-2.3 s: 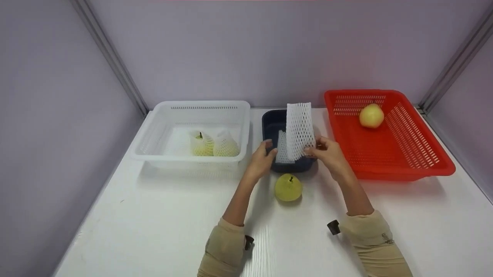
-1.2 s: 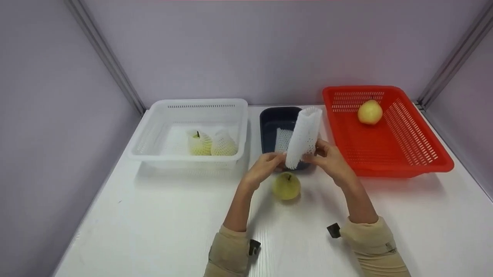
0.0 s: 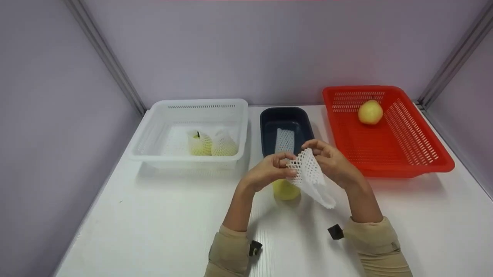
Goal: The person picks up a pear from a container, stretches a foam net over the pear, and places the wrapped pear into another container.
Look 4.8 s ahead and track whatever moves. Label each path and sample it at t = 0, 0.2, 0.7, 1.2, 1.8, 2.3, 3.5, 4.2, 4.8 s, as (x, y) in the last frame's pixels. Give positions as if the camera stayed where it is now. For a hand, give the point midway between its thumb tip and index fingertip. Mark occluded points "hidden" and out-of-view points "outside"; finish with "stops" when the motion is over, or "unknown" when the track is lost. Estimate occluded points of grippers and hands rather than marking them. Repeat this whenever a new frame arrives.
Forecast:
white foam net: (310, 176) (298, 168) (302, 164) (299, 167) (294, 179) (288, 182) stops
left hand: (295, 168) (290, 162) (291, 161) (285, 164) (276, 173) (270, 181) (283, 181) (280, 189) (282, 183)
right hand: (304, 155) (304, 155) (307, 157) (302, 160) (301, 176) (298, 176) (291, 180) (291, 188) (291, 183)

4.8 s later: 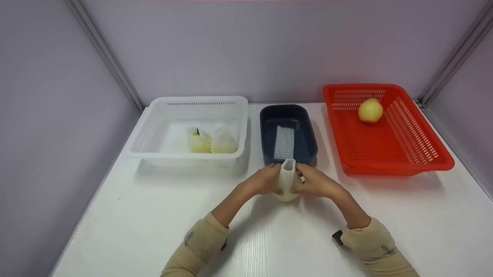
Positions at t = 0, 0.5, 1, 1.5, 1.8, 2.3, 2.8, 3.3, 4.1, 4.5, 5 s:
yellow pear: (287, 186) (288, 188) (287, 187) (293, 152) (300, 136) (299, 136) (297, 135) (292, 135) (297, 143) (298, 146) (298, 138)
white foam net: (287, 181) (288, 186) (287, 187) (293, 152) (300, 136) (299, 134) (297, 134) (292, 133) (297, 141) (299, 145) (298, 138)
left hand: (282, 181) (279, 186) (278, 186) (282, 154) (285, 141) (285, 136) (280, 136) (277, 133) (288, 143) (289, 149) (288, 141)
right hand: (291, 181) (292, 183) (288, 184) (301, 151) (308, 136) (313, 130) (313, 133) (309, 137) (315, 133) (317, 134) (319, 131)

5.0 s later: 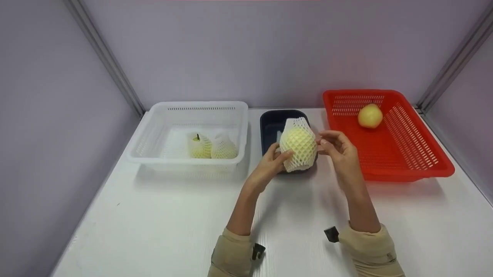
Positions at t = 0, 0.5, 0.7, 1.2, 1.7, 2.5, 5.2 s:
yellow pear: (298, 144) (300, 144) (299, 144) (303, 150) (305, 151) (306, 157) (255, 136)
white foam net: (298, 144) (300, 144) (298, 144) (301, 149) (305, 149) (305, 155) (253, 136)
left hand: (288, 147) (294, 148) (292, 148) (294, 155) (290, 150) (299, 155) (250, 135)
right hand: (320, 137) (315, 139) (309, 141) (307, 142) (313, 137) (311, 137) (238, 149)

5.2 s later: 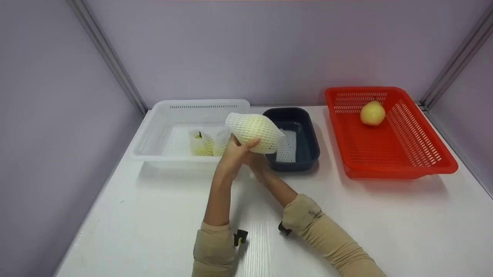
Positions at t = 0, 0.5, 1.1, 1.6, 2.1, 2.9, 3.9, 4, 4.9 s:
yellow pear: (257, 133) (198, 119) (164, 120) (171, 134) (175, 140) (178, 144) hidden hidden (176, 146)
white foam net: (255, 133) (196, 118) (163, 119) (171, 133) (175, 138) (178, 141) hidden hidden (176, 145)
left hand: (252, 132) (196, 117) (161, 116) (170, 128) (170, 136) (173, 143) (176, 127) (181, 125) (288, 134)
right hand: (240, 146) (240, 148) (241, 147) (240, 148) (240, 148) (241, 148) (241, 148) (243, 148) (330, 130)

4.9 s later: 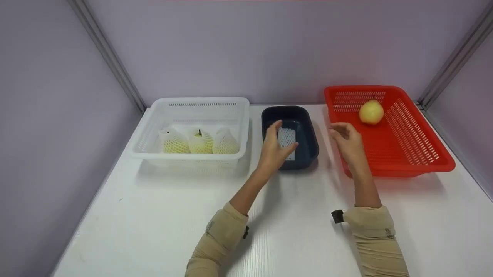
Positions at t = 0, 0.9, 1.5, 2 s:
left hand: (288, 132) (348, 153) (353, 155) (354, 163)
right hand: (330, 128) (349, 130) (362, 115) (379, 80)

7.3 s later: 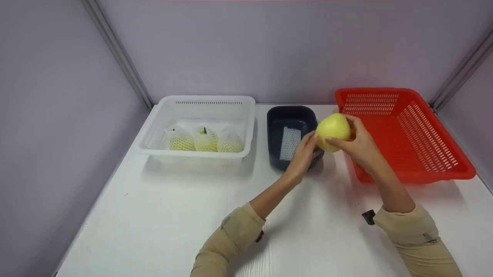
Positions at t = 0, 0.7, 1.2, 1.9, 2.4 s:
yellow pear: hidden (303, 158) (299, 179) (299, 190) (301, 191)

